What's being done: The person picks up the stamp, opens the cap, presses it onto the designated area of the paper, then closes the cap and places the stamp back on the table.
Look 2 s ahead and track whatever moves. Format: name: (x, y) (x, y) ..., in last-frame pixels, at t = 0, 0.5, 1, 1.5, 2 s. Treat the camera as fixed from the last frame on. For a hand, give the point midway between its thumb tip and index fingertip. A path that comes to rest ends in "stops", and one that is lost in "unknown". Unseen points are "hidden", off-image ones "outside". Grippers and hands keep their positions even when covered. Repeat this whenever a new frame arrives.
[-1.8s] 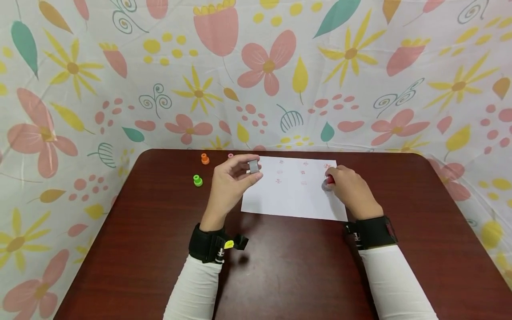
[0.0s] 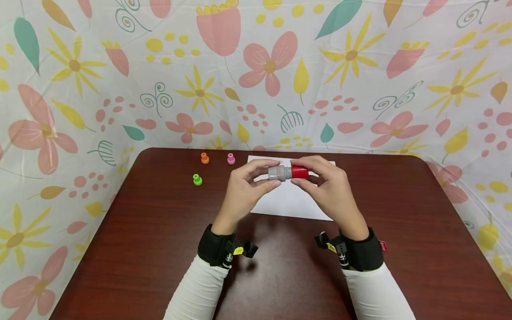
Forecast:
red stamp with gray base: (294, 172) (294, 175) (290, 175) (269, 171) (234, 169)
gray stamp cap: (274, 173) (277, 176) (274, 178) (259, 175) hidden
left hand: (288, 174) (291, 175) (289, 173) (275, 172) (245, 170)

